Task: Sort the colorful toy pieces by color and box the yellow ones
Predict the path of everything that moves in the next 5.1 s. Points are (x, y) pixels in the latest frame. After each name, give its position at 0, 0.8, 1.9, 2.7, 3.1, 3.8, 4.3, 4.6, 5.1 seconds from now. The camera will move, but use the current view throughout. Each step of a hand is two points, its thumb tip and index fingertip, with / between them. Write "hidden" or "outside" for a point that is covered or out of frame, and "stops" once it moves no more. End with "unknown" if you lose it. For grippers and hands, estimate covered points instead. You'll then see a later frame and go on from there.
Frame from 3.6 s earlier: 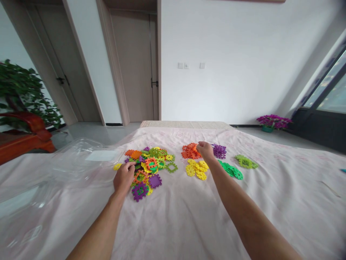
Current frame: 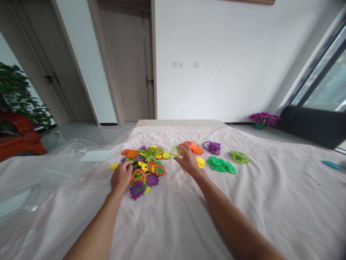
orange square frame piece: (158, 169) (158, 169) (168, 157) (182, 150) hidden hidden hidden hidden hidden
green round gear piece: hidden hidden (159, 172) (159, 172) (159, 171) (187, 154) hidden hidden hidden

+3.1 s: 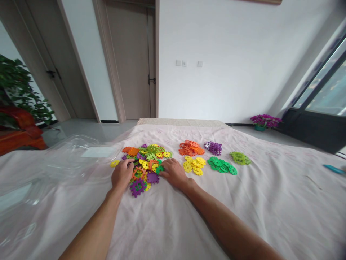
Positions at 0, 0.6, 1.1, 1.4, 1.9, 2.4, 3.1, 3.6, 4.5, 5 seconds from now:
green round gear piece: (159, 170) (188, 154) hidden hidden hidden hidden hidden hidden hidden hidden
yellow round gear piece: (155, 168) (155, 168) (155, 168) (155, 168) (155, 168) (169, 163) (187, 158) (187, 159) hidden hidden
orange square piece: hidden hidden hidden (156, 167) (156, 167) (156, 167) (156, 167) (156, 167) (162, 163) (183, 148)
right hand: (159, 174)/(160, 169) (191, 152)/(188, 149) (219, 158)/(216, 157) (202, 152)/(198, 151) (160, 170)/(157, 164) (162, 168)/(160, 169) (191, 155)/(187, 155) (193, 158)/(190, 158) (165, 163)/(164, 164) (187, 149)/(185, 146)

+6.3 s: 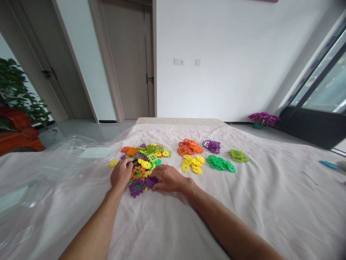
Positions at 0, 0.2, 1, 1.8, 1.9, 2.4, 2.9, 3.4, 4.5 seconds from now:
solid purple square piece: (151, 181) (153, 171) (213, 146) (206, 150) (206, 150) (213, 148) stops
yellow round gear piece: hidden (149, 175) (149, 175) (149, 175) (149, 175) (149, 175) (149, 175) (149, 174) (185, 157)
right hand: (152, 190)/(149, 179) (158, 173)/(154, 173) (216, 148)/(214, 144) (206, 153)/(206, 148) (206, 154)/(206, 148) (216, 149)/(216, 148) (204, 146)/(200, 143) (155, 179)/(151, 175) (189, 155)/(184, 156)

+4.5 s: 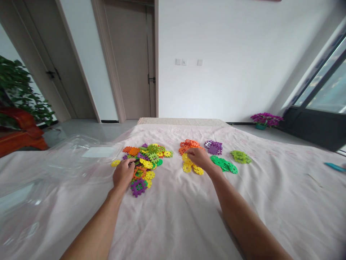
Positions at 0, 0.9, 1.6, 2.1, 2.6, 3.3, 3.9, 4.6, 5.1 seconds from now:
yellow round gear piece: (149, 183) (148, 186) (150, 185) (155, 172) (187, 159) hidden hidden hidden hidden
yellow round gear piece: (150, 175) (150, 175) (150, 175) (150, 175) (150, 175) (150, 175) (150, 172) (188, 158) hidden
right hand: (190, 156)/(185, 156) (148, 192)/(147, 187) (147, 193)/(150, 185) (155, 176)/(157, 181) (190, 159)/(194, 163) (154, 183)/(152, 177) (154, 174)/(155, 177) (194, 157)/(194, 160) (157, 182)/(149, 177)

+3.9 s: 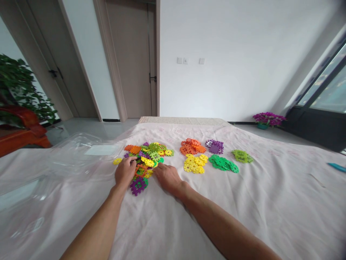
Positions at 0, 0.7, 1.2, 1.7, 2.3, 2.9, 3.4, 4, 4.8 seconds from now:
purple square frame piece: (138, 186) (138, 186) (138, 186) (138, 189) (162, 165) (215, 143) hidden hidden hidden
yellow round gear piece: (151, 170) (189, 157) hidden hidden hidden hidden hidden hidden hidden
left hand: (134, 161)/(136, 159) (134, 161)/(137, 159) (132, 160)/(136, 157) (136, 160)/(138, 155) (136, 160)/(138, 156) (136, 160)/(138, 156) (129, 158)/(129, 152) (140, 157)/(139, 155) (167, 161)/(166, 153)
right hand: (156, 172)/(157, 175) (196, 156)/(195, 159) (158, 180)/(151, 174) (144, 193)/(141, 189) (167, 168)/(165, 161) (216, 144)/(221, 139) (187, 158)/(184, 153) (175, 176)/(167, 169) (176, 174)/(168, 167)

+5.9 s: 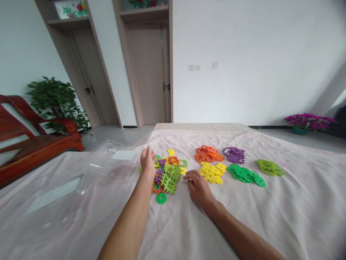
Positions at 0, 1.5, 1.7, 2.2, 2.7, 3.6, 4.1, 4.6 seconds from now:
small orange square piece: (147, 154) (147, 154) (147, 154) (147, 154) (150, 156) (155, 159) stops
clear plastic box with white label: (115, 158) (100, 156) (101, 155) stops
lime green square lattice piece: (173, 172) (173, 172) (173, 172) (173, 172) (173, 172) (175, 172) (256, 156) (268, 166)
left hand: (148, 147)/(148, 146) (94, 156)/(91, 160) (96, 152)/(82, 151) (116, 155)/(111, 142) unknown
right hand: (192, 182)/(184, 180) (189, 184)/(183, 185) (189, 184)/(183, 185) (190, 184)/(183, 184) (188, 179)/(183, 172) (183, 178)/(180, 178) (260, 158)/(259, 154) (278, 170)/(283, 167)

